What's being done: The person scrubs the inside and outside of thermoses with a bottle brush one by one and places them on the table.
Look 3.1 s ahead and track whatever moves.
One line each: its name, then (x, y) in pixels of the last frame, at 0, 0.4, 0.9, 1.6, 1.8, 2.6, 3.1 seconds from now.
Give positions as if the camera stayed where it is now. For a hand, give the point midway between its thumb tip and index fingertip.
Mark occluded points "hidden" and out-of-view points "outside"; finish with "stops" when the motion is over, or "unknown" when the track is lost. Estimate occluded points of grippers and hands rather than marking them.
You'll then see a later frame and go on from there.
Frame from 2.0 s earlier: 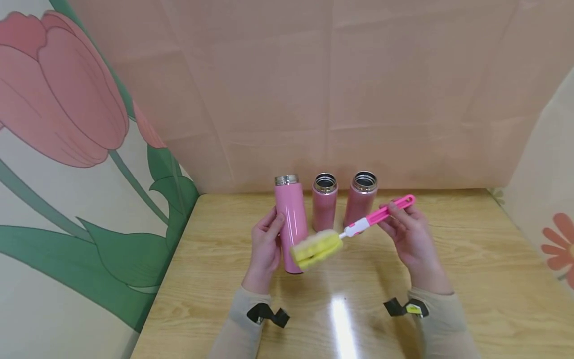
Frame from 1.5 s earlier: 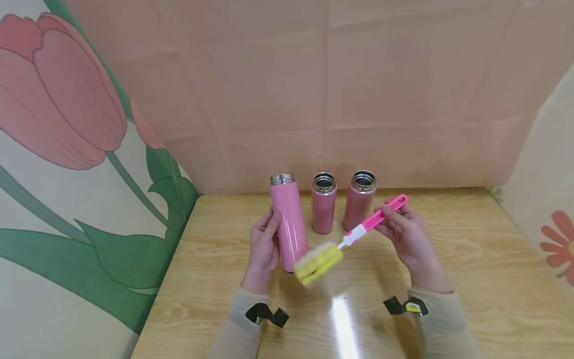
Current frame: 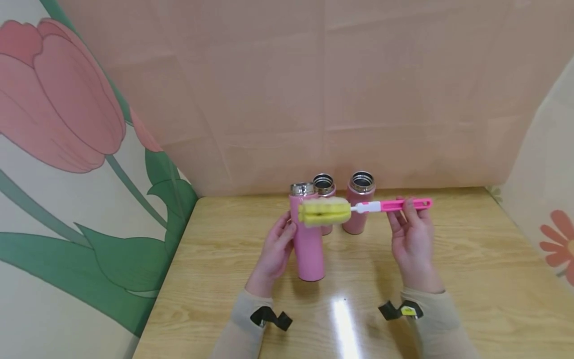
tall pink thermos: (307, 233) (308, 234) (307, 232) (307, 231) (304, 229) (292, 221) (291, 220)
pink-handled bottle brush with yellow sponge: (365, 207) (367, 206) (368, 204) (365, 208) (361, 213) (351, 229) (349, 236)
left hand: (309, 217) (314, 221) (313, 221) (310, 219) (307, 217) (295, 211) (294, 210)
right hand: (418, 199) (420, 199) (424, 199) (418, 200) (413, 200) (395, 204) (391, 206)

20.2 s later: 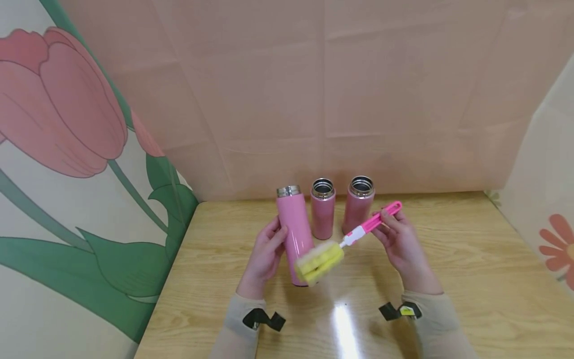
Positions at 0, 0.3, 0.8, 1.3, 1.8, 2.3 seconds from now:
tall pink thermos: (296, 235) (302, 239) (306, 246) (307, 246) (308, 246) (305, 242)
pink-handled bottle brush with yellow sponge: (350, 239) (357, 223) (362, 216) (364, 212) (367, 210) (361, 213)
left hand: (300, 219) (305, 222) (316, 230) (312, 228) (313, 228) (307, 223)
right hand: (392, 210) (405, 206) (415, 205) (419, 205) (422, 205) (414, 206)

